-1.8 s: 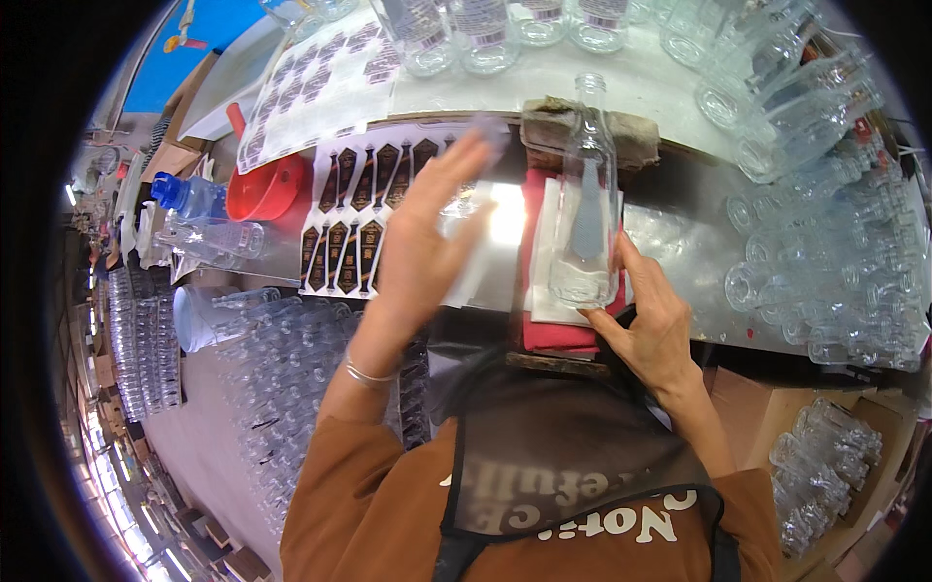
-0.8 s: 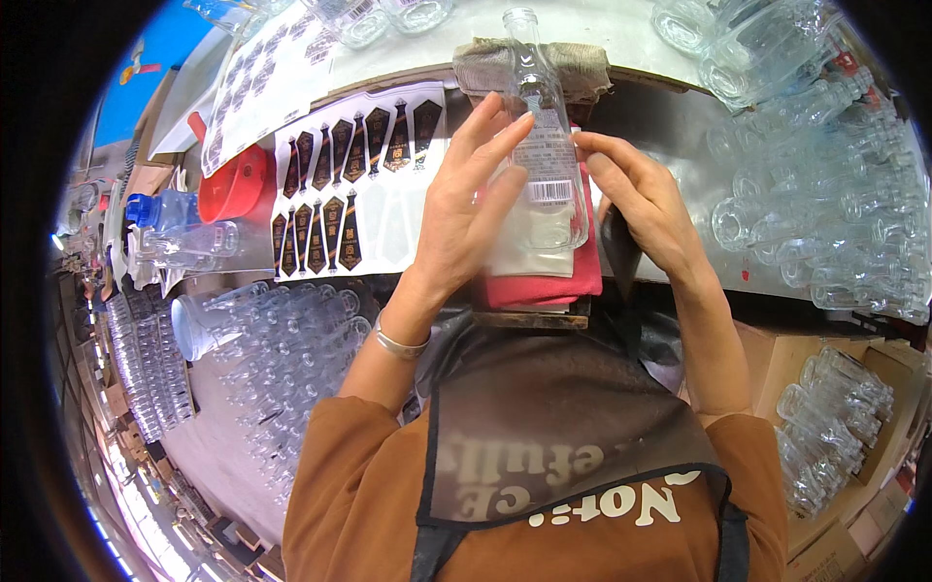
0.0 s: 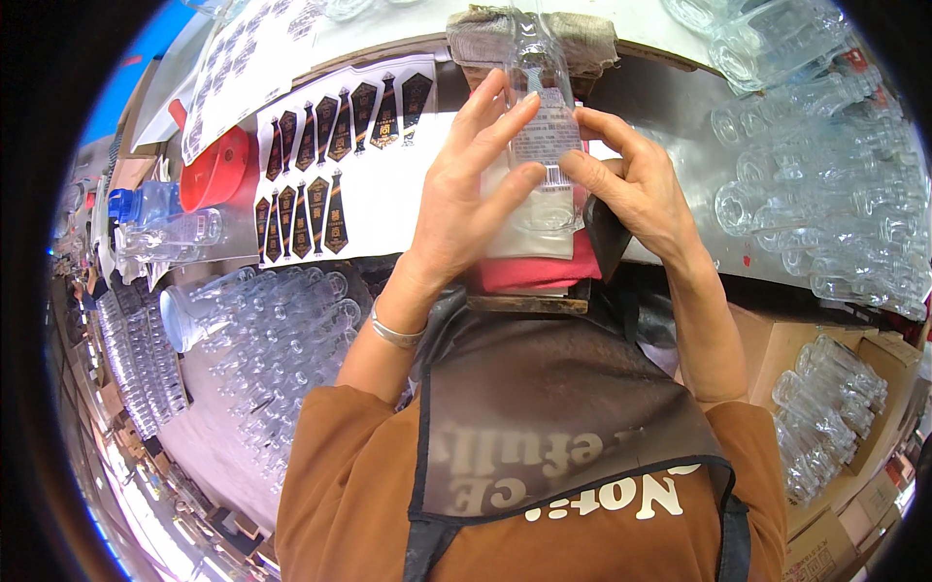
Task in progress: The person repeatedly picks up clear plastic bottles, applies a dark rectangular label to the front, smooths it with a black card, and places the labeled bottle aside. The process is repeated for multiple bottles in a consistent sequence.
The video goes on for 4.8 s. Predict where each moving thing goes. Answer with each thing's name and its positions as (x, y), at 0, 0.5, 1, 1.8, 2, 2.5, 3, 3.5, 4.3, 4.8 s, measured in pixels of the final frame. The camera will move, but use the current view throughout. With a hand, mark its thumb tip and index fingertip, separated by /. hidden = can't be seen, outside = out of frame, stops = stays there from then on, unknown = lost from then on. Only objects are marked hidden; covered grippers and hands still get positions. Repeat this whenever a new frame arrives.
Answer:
clear glass bottle: (542, 124) (545, 127) (545, 109) (544, 112) (536, 114) (537, 94) (545, 129) outside outside outside
clear glass bottle: hidden hidden hidden hidden hidden hidden hidden hidden (619, 97) (536, 127)
black smoothing card: (606, 236) (601, 117) (498, 247) (586, 116) (583, 173) (491, 234) (670, 114) (789, 240) (724, 55) (666, 196)
clear barcode label: (545, 145) (546, 144) (549, 131) (545, 146) (540, 149) (546, 117) (553, 176) outside outside outside
left hand: (539, 173)/(534, 101) (541, 175)/(532, 99) (550, 239)/(458, 117) (533, 242)/(453, 125) (528, 242)/(452, 131) (423, 108)/(371, 43) (546, 18)/outside unknown
right hand: (565, 160)/(568, 119) (616, 107)/(612, 71) (535, 248)/(498, 230) (609, 139)/(601, 111) (609, 178)/(595, 140) (511, 218)/(519, 207) (692, 108)/(687, 70) (820, 141)/(808, 128) unknown

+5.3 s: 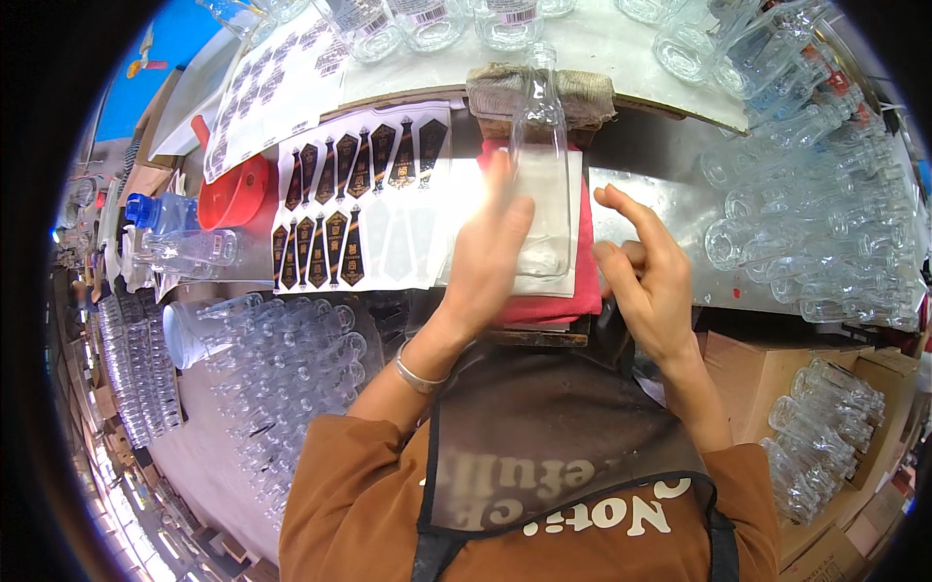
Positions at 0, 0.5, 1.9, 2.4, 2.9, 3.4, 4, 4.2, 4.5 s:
black smoothing card: (612, 323) (605, 324) hidden hidden (609, 226) (597, 207) (603, 227) stops
black tie-shaped label: (402, 157) (402, 157) (399, 233) (562, 158) (559, 201) stops
left hand: (527, 206)/(499, 158) (557, 225)/(512, 160) (396, 276)/(404, 268) (554, 239)/(565, 219) (561, 214)/(558, 145) (562, 216)/(549, 144) (560, 219)/(549, 143) (553, 199)/(540, 129) (554, 195)/(541, 125)
right hand: (595, 250)/(601, 194) (583, 257)/(588, 200) (578, 277)/(590, 203) (570, 284)/(583, 211) (578, 130)/(567, 147) (543, 110)/(568, 148) (559, 131)/(558, 144) (555, 127)/(557, 143) (553, 126)/(557, 142)

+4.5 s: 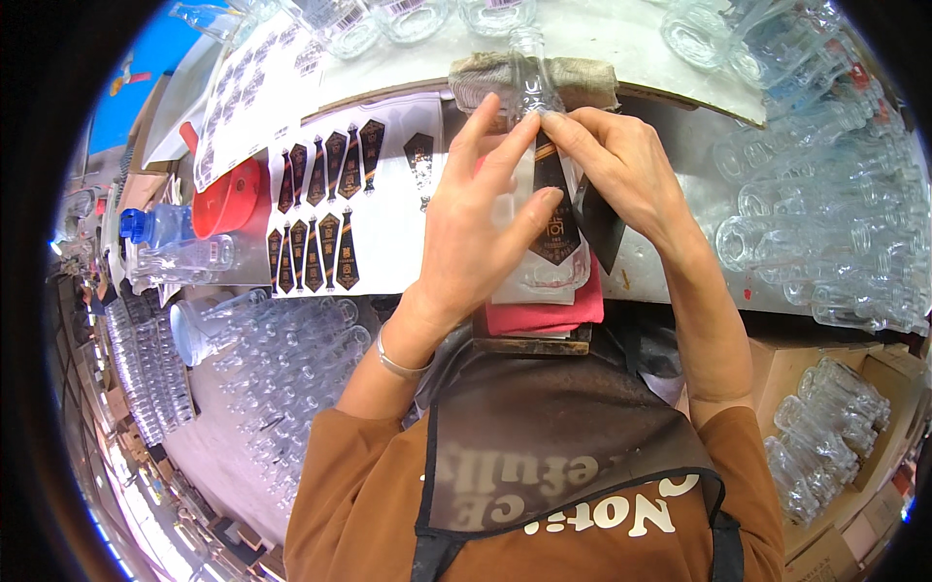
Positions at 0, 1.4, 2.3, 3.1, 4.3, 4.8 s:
black smoothing card: (600, 227) (605, 316) (648, 225) (604, 140) (556, 125) (556, 299)
left hand: (551, 197)/(534, 120) (526, 235)/(502, 162) (536, 173)/(532, 105) (542, 173)/(534, 104) (551, 292)/(479, 171) (543, 291)/(478, 171)
right hand: (548, 121)/(555, 136) (560, 231)/(568, 196) (681, 179)/(643, 186) (619, 133)/(611, 96) (581, 159)/(559, 133) (596, 305)/(577, 291)

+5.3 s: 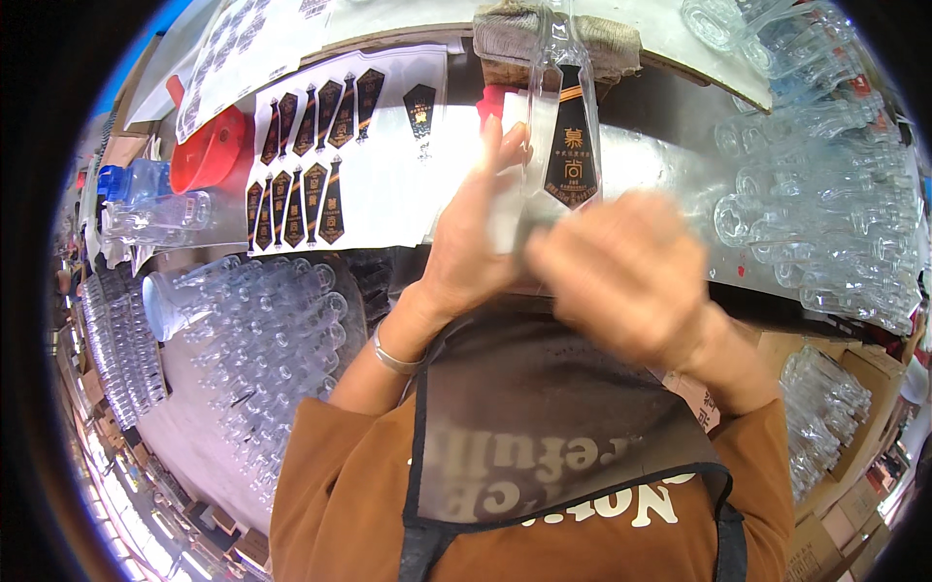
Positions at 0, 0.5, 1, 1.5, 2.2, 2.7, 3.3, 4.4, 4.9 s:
clear glass bottle: (565, 128) (564, 104) (547, 127) (555, 128) (556, 129) (559, 129) (566, 128) (565, 124) (555, 111)
black smoothing card: (560, 187) (547, 122) (657, 139) (617, 75) (620, 162) (626, 146) (597, 10) (643, 259) (617, 291)
black tie-shaped label: (571, 143) (563, 178) (549, 154) (558, 152) (558, 155) (561, 153) (567, 145) (540, 124) (538, 124)
left hand: (556, 241)/(495, 115) (545, 256)/(492, 119) (552, 54)/(536, 90) (536, 50)/(569, 74) (541, 52)/(566, 81) (537, 52)/(575, 81) (489, 99)/(490, 80) (587, 249)/(526, 107) (575, 226)/(500, 99)
right hand: (560, 284)/(553, 256) (593, 140)/(594, 112) (674, 130)/(672, 94) (627, 61)/(630, 38) (568, 63)/(568, 101) (557, 50)/(577, 110) (590, 50)/(577, 17) (631, 164)/(579, 175) (607, 201)/(592, 172)

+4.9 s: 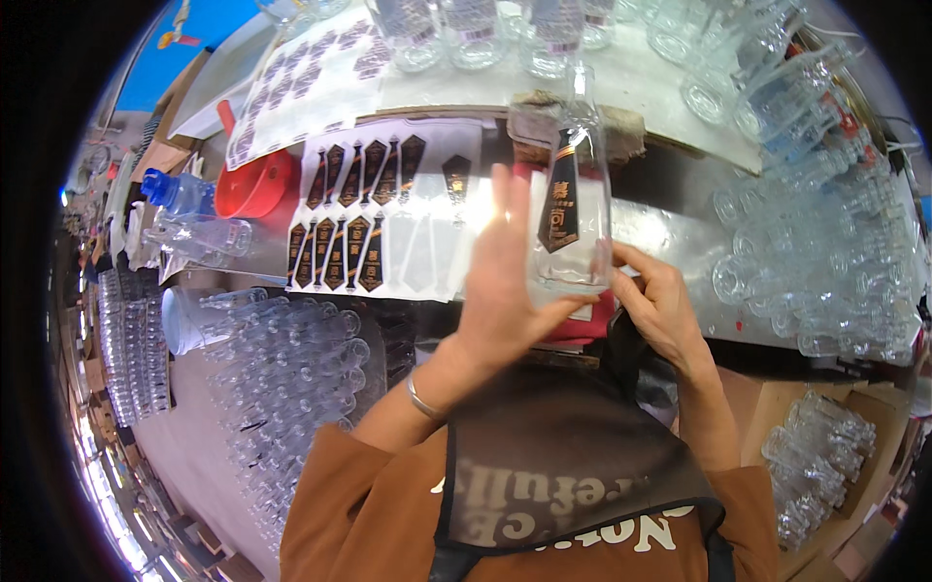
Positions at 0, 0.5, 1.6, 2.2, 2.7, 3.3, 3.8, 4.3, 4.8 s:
black smoothing card: (623, 346) (633, 324) (616, 314) (616, 317) (622, 322) (617, 331) (607, 329) (647, 194) (564, 235)
black tie-shaped label: (559, 201) (579, 216) (576, 219) (574, 221) (572, 216) (571, 212) (572, 208) stops
left hand: (587, 289)/(531, 181) (567, 195)/(534, 151) (567, 139)/(572, 158) (579, 137)/(565, 157) (556, 132)/(576, 154) (546, 181)/(545, 162) (565, 253)/(534, 192) (571, 282)/(524, 196) (578, 306)/(513, 198)
right hand: (615, 268)/(603, 242) (611, 232)/(607, 212) (580, 227)/(592, 199) (581, 227)/(593, 200) (597, 233)/(599, 203) (601, 252)/(592, 231) (595, 244)/(586, 233) (669, 186)/(651, 174) (596, 236)/(578, 215)

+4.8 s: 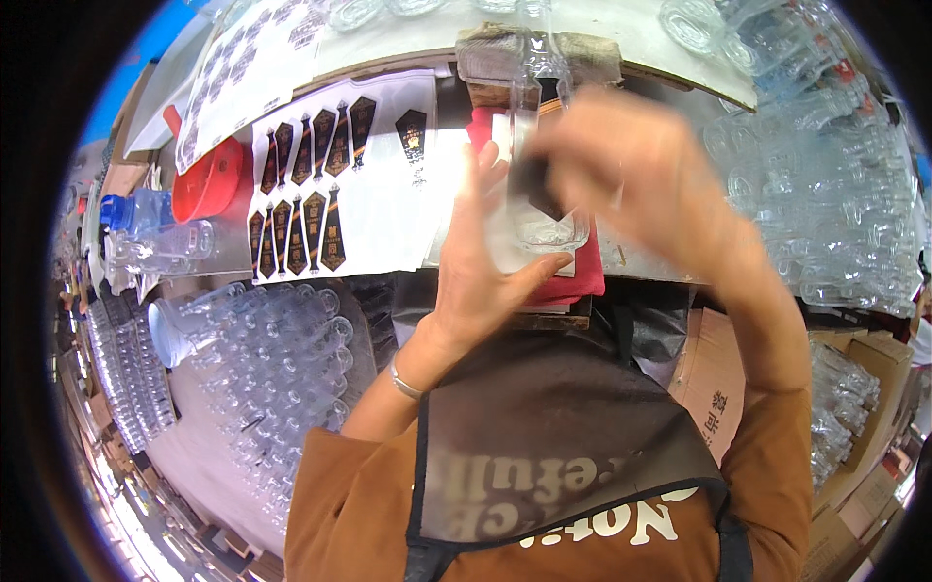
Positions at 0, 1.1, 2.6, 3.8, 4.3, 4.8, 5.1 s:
black smoothing card: (536, 180) (611, 296) hidden (607, 248) (603, 245) (627, 156) (586, 121)
clear barcode label: hidden hidden (452, 57) (547, 150) (545, 156) (551, 158) (551, 165)
left hand: (561, 260)/(475, 144) (544, 246)/(519, 152) (490, 162)/(443, 58) (540, 182)/(536, 108) (536, 184)/(539, 114) (540, 187)/(539, 115) (545, 207)/(517, 111)
right hand: (576, 180)/(551, 156) (591, 229)/(595, 183) (572, 252)/(591, 169) (569, 167)/(568, 136) (564, 171)/(565, 137) (638, 137)/(617, 119) (603, 102)/(593, 67)

